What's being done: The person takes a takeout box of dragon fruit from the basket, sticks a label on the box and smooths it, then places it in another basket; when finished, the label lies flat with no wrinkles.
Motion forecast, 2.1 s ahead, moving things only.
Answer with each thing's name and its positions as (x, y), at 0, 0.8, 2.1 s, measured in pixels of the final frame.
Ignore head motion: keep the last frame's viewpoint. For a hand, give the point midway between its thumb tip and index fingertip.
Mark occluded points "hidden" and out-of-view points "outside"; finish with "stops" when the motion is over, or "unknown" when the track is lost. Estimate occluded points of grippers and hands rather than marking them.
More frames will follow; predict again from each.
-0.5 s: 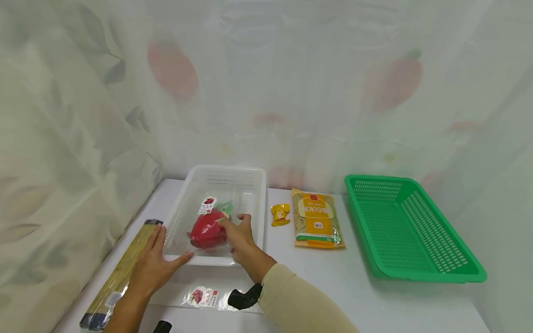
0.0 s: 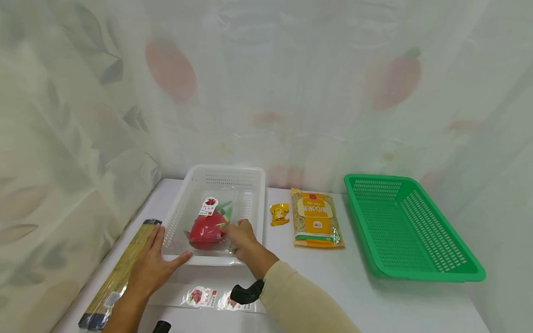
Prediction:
right hand: (223, 226) (227, 224) (242, 212)

